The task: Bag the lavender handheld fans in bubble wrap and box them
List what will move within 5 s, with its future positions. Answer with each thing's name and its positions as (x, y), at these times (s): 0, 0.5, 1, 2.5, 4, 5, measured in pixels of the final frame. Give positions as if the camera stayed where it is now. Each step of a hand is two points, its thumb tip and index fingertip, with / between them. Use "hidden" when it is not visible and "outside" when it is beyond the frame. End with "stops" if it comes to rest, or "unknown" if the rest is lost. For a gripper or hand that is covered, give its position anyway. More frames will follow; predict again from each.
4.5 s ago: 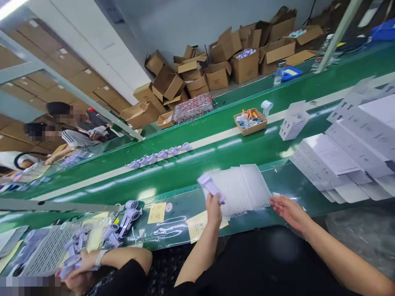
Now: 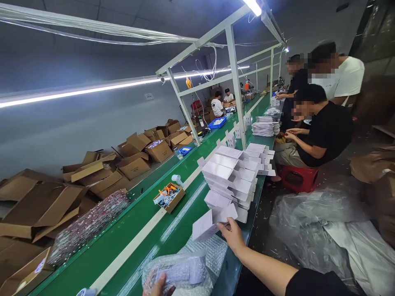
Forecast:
lavender handheld fan: (189, 244) (178, 242) (187, 233) (173, 203) hidden hidden
lavender handheld fan: hidden outside outside outside (228, 238) (208, 247)
bubble wrap bag: (184, 243) (173, 243) (186, 232) (173, 202) hidden hidden
bubble wrap bag: (211, 252) (211, 252) (211, 252) (211, 252) (202, 233) (209, 251)
small white carton: (209, 224) (195, 233) (197, 237) (190, 193) stops
right hand: (219, 224)/(223, 225) (197, 245)/(191, 230) (196, 245)/(191, 231) (176, 223)/(178, 225) (220, 238)/(221, 234) (212, 235)/(217, 240)

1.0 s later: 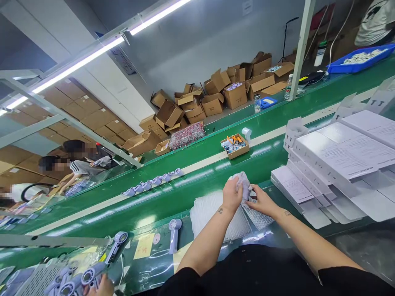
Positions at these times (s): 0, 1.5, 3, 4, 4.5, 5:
lavender handheld fan: (243, 187) (239, 154) hidden hidden hidden hidden
lavender handheld fan: (174, 234) (172, 227) (287, 227) (266, 224) (252, 212) (248, 196)
bubble wrap bag: (242, 185) (239, 153) hidden hidden hidden hidden
bubble wrap bag: (259, 216) (259, 216) (256, 195) (263, 223) (253, 212) (243, 195)
small white carton: (250, 195) (256, 152) stops
small white carton: hidden hidden (291, 184) (291, 184) (289, 185) (273, 186)
left hand: (242, 185)/(240, 179) (179, 231)/(176, 237) (266, 221)/(269, 223) (267, 246)/(264, 208) (243, 202)/(239, 201) (234, 190)/(230, 188)
right hand: (248, 202)/(248, 189) (236, 173)/(236, 174) (276, 217)/(277, 212) (277, 219)/(279, 225) (295, 204)/(295, 206) unknown

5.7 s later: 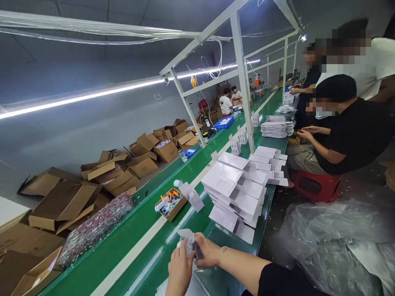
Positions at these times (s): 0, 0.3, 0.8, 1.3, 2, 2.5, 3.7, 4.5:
lavender handheld fan: (187, 247) (188, 252) (171, 220) (172, 219) (172, 219) hidden hidden hidden
lavender handheld fan: hidden hidden hidden hidden outside outside (219, 291) (224, 290)
bubble wrap bag: (186, 246) (186, 252) (170, 218) (171, 218) (171, 218) hidden hidden hidden
bubble wrap bag: hidden hidden hidden hidden hidden outside (190, 268) (210, 278)
small white carton: (192, 246) (189, 247) (174, 223) (183, 209) stops
left hand: (190, 252)/(188, 241) (194, 266)/(193, 255) outside outside outside outside (197, 287)/(200, 286) (206, 285)/(204, 277)
right hand: (197, 265)/(190, 245) (196, 258)/(189, 241) (176, 224)/(170, 214) (179, 224)/(176, 214) outside outside (208, 289)/(205, 274) (219, 276)/(225, 275)

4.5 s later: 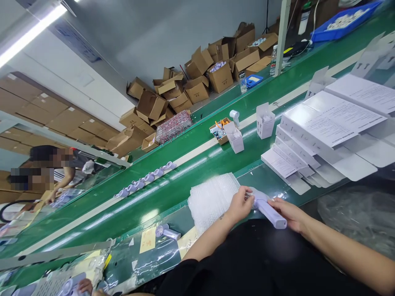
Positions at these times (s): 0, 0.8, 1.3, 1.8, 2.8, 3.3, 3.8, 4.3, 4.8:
lavender handheld fan: (268, 210) (261, 198) (243, 200) (224, 188) (260, 173) (229, 149) (217, 148) hidden hidden
lavender handheld fan: (167, 233) (167, 233) (167, 233) (167, 233) (167, 233) (167, 233) (213, 210) (258, 186) (263, 210)
bubble wrap bag: (257, 197) (258, 196) (244, 197) (219, 185) (258, 171) (228, 148) (217, 147) hidden hidden
bubble wrap bag: hidden hidden hidden hidden hidden hidden (230, 193) (234, 193) (244, 185)
small white carton: (278, 163) (278, 163) (276, 163) (259, 175) (259, 171) (230, 148) (227, 144) stops
left hand: (253, 199)/(252, 194) (263, 214)/(262, 197) (239, 192)/(235, 190) (213, 183)/(211, 181) (265, 178)/(259, 167) (207, 198)/(209, 197) unknown
right hand: (265, 201)/(271, 203) (266, 203)/(266, 205) (281, 173)/(287, 177) (262, 191)/(267, 184) (261, 183)/(260, 170) (234, 157)/(232, 145) (228, 157)/(229, 151) (246, 182)/(246, 181) (260, 202)/(254, 195)

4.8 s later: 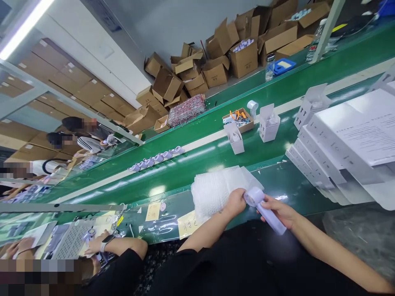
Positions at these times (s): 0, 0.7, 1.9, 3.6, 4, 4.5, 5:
lavender handheld fan: (264, 210) (272, 216) (254, 200) (245, 165) (256, 171) (232, 141) (229, 144)
bubble wrap bag: (249, 183) (248, 179) (252, 200) (242, 164) (255, 170) (231, 140) (229, 143)
bubble wrap bag: hidden hidden (251, 183) (251, 183) (251, 183) (251, 183) (234, 181)
small white carton: hidden hidden hidden hidden (256, 171) (235, 141) (240, 140)
left hand: (245, 196)/(248, 197) (248, 204)/(253, 205) (259, 213)/(257, 196) (239, 156)/(236, 155) (264, 183)/(262, 171) (217, 194)/(221, 195) (205, 201)/(199, 196)
right hand: (263, 204)/(258, 196) (264, 207)/(263, 197) (271, 205)/(271, 204) unknown

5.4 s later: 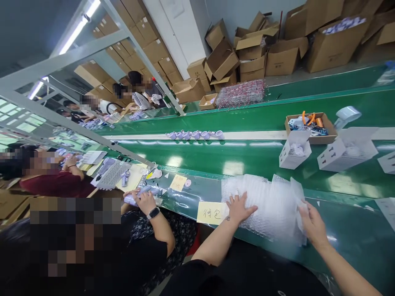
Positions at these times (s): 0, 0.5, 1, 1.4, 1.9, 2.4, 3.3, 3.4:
lavender handheld fan: hidden hidden hidden (201, 194) (208, 193) (308, 226) outside outside
bubble wrap bag: (297, 210) (303, 209) (288, 204) (288, 204) (288, 204) (288, 204) (300, 204) (306, 204)
left hand: (257, 208)/(245, 193) (263, 206)/(260, 197) (247, 199)/(239, 192) (243, 202)/(237, 196) (211, 202)/(205, 200) (297, 248)/(302, 238) (297, 223)/(296, 222) (302, 220)/(301, 220)
right hand: (298, 208)/(298, 202) (291, 214)/(294, 206) (292, 225)/(295, 211) (275, 213)/(278, 201) (299, 221)/(299, 216) (296, 223)/(294, 222) (376, 264)/(365, 249) (374, 265)/(360, 248)

